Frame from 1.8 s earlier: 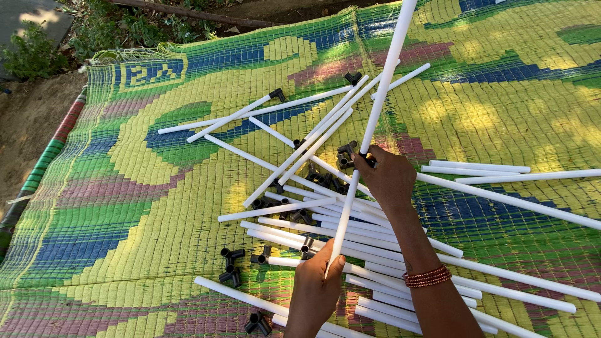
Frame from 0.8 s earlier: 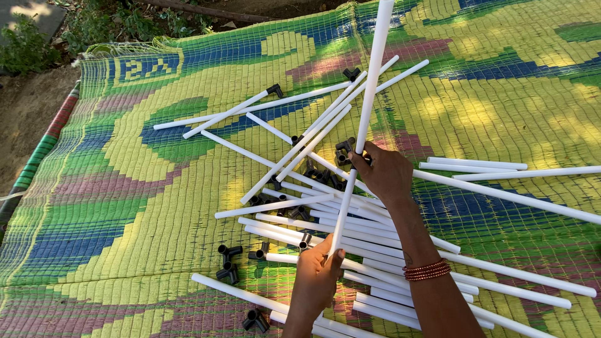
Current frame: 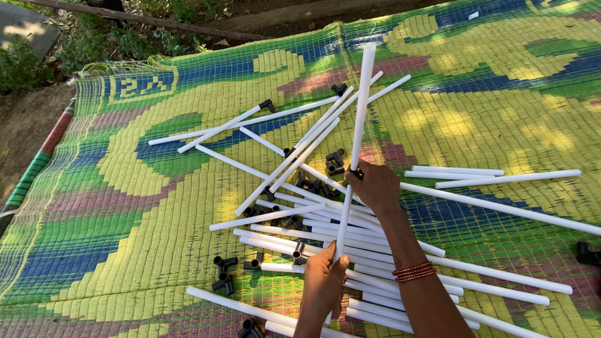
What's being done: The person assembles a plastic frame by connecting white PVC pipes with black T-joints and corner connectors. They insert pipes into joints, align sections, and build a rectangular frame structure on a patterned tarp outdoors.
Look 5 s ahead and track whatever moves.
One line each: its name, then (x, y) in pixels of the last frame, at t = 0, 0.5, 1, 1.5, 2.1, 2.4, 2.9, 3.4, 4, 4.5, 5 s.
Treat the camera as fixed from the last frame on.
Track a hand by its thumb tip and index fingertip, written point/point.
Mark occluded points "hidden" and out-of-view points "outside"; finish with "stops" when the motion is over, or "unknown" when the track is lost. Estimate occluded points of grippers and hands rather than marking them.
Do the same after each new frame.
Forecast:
white pipe frame assembly with black joints: (498, 207) (539, 235) (594, 253) stops
black plastic corner connector: (588, 253) (588, 253) (588, 253) (588, 253) (588, 253) (588, 253) (588, 253) (586, 254) (584, 255) (577, 268) outside
left hand: (349, 252)/(355, 248) (335, 266)/(335, 252) (337, 287)/(316, 253) (302, 296)/(306, 276) (310, 315)/(301, 304) (325, 320)/(310, 304) outside/(361, 318) (316, 334)/(302, 295) outside/(298, 299) (332, 327)/(316, 289) (326, 298)/(306, 262)
right hand: (347, 174)/(352, 172) (372, 198)/(383, 176) outside outside outside outside outside (593, 299)/outside (594, 287)/(594, 274) (600, 293)/(600, 280) outside

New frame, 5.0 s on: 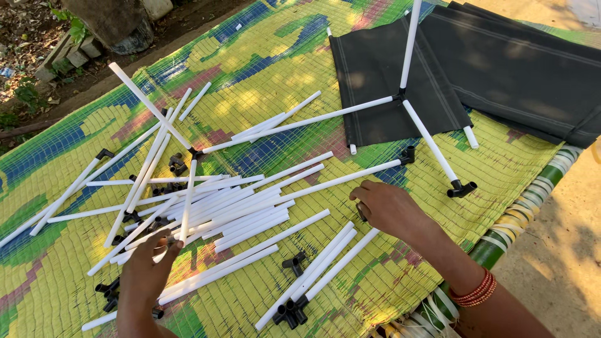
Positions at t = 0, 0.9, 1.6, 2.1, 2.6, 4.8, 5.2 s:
white pipe frame assembly with black joints: (299, 124) (299, 124) (299, 124) (306, 120) (305, 123) (275, 147) (275, 147)
left hand: (181, 243)/(164, 233) (164, 237)/(145, 236) (178, 234)/(170, 227) (178, 233)/(172, 226) (180, 233)/(174, 226) (194, 237)/(199, 240) (233, 232)/(232, 231)
right hand: (358, 203)/(353, 194) (443, 198)/(474, 206) (447, 196)/(476, 201) (453, 200)/(475, 181) (454, 199)/(472, 177) (392, 212)/(399, 196) (292, 283)/(293, 264)

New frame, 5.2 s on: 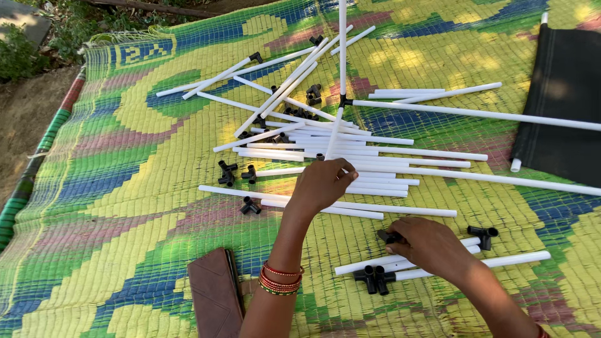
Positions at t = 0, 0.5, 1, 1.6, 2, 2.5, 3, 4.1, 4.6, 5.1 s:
white pipe frame assembly with black joints: (477, 114) (477, 114) (477, 114) (477, 114) (477, 114) (477, 114) (459, 112) (422, 80) (416, 81) (424, 86)
black plastic corner connector: (389, 237) (395, 212) (344, 198) (312, 193) (307, 192) (308, 195) (313, 189) (309, 184) stops
long white pipe: (326, 204) (326, 204) (326, 204) (330, 198) (322, 207) (306, 223) stops
white pipe with black connector: (321, 209) (321, 209) (321, 209) (321, 209) (319, 214) (298, 229) (299, 236) stops
left hand: (355, 175)/(349, 173) (392, 215)/(396, 203) (347, 207)/(341, 200) (312, 198)/(309, 189) (304, 200)/(301, 189) (306, 202)/(307, 193) (308, 196)/(308, 190) (308, 182)/(309, 177) (309, 180)/(308, 182) (309, 177)/(309, 179)
right hand: (388, 247)/(391, 231) (406, 205)/(407, 228) (394, 216)/(393, 209) (395, 216)/(396, 194) (395, 226)/(368, 209) (368, 223)/(363, 214) (319, 166)/(322, 180) (309, 158)/(314, 170) stops

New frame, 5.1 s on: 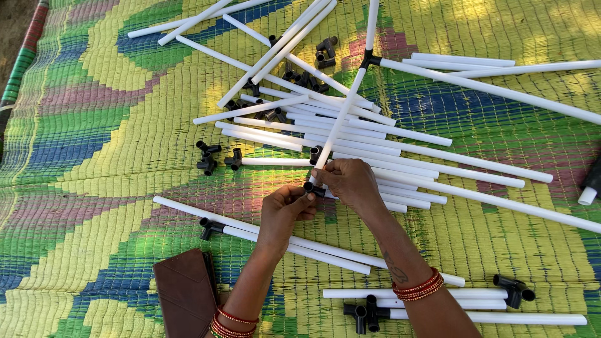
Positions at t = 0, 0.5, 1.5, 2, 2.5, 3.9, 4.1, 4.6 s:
white pipe frame assembly with black joints: (507, 95) (511, 95) (532, 83) (551, 89) outside hidden hidden hidden
black plastic corner connector: (314, 189) (314, 190) (336, 200) (309, 194) (274, 225) outside outside outside
left hand: (310, 195)/(310, 193) (311, 194)/(311, 195) (335, 207)/(330, 208) (308, 200)/(307, 200) (270, 237)/(272, 210) outside outside outside/(331, 327)
right hand: (312, 172)/(322, 181) (312, 166)/(320, 186) (339, 150)/(337, 162) (343, 111)/(337, 104) (357, 101)/(319, 85) unknown

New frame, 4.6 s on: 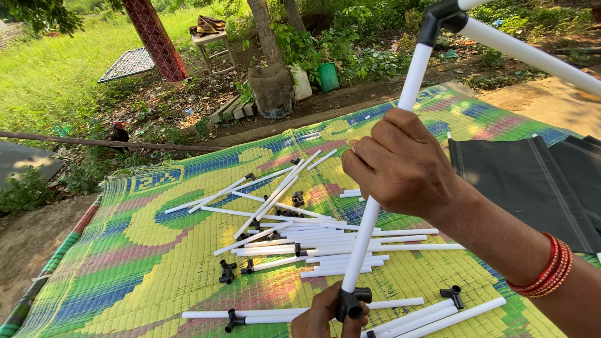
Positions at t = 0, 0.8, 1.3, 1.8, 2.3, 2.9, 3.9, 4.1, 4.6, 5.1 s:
white pipe frame assembly with black joints: (568, 73) (518, 79) (484, 86) (444, 92) (434, 92) (424, 106) (414, 184) (414, 198) (417, 189) (420, 191)
black plastic corner connector: (351, 302) (346, 305) (306, 303) (281, 315) (283, 309) (292, 304) (292, 271) (299, 269) (295, 261) (299, 257)
left hand: (355, 303)/(340, 284) (353, 298)/(337, 287) (262, 284)/(316, 252) (228, 278)/(284, 265) (231, 273)/(271, 264) (251, 261)/(278, 262) (289, 244)/(293, 248) (301, 252)/(296, 251) (303, 261)/(296, 253) (296, 252)/(300, 258)
right hand: (355, 148)/(360, 159) (335, 162)/(339, 165) (304, 164)/(309, 169) (277, 178)/(285, 183) (266, 232)/(292, 231) (273, 227)/(283, 226) (297, 240)/(304, 243) (303, 253)/(302, 248) (393, 225)/(392, 208) (551, 250)/(565, 259)

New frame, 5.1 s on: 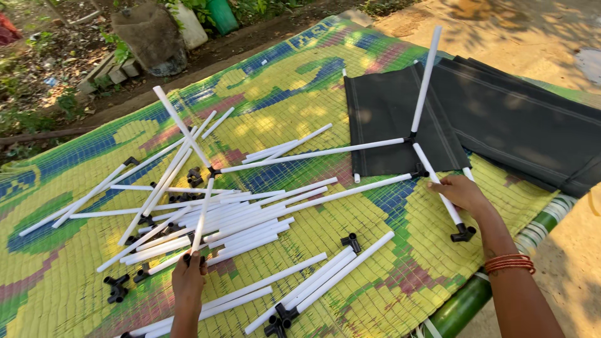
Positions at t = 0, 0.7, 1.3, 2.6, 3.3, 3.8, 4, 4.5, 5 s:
white pipe frame assembly with black joints: (314, 155) (358, 96) (350, 157) (341, 151) stops
black plastic corner connector: (193, 260) (204, 118) stops
black plastic corner connector: (463, 233) (460, 273) (308, 273) (289, 271) (282, 270) (264, 271) (264, 271) (275, 268) (278, 270)
left hand: (195, 252)/(203, 255) (150, 195)/(157, 179) (289, 250)/(293, 243) (296, 281)/(295, 264) (289, 264)/(284, 281) (259, 250)/(274, 266) (262, 249)/(272, 269) (272, 254)/(277, 262) (277, 268)/(284, 262)
right hand: (428, 187)/(440, 192) (481, 204)/(466, 205) (366, 248)/(362, 263) (309, 276)/(316, 267) (304, 280)/(305, 269) (305, 276)/(306, 266) (303, 277)/(307, 268) (303, 278)/(308, 269) (304, 274)/(303, 261)

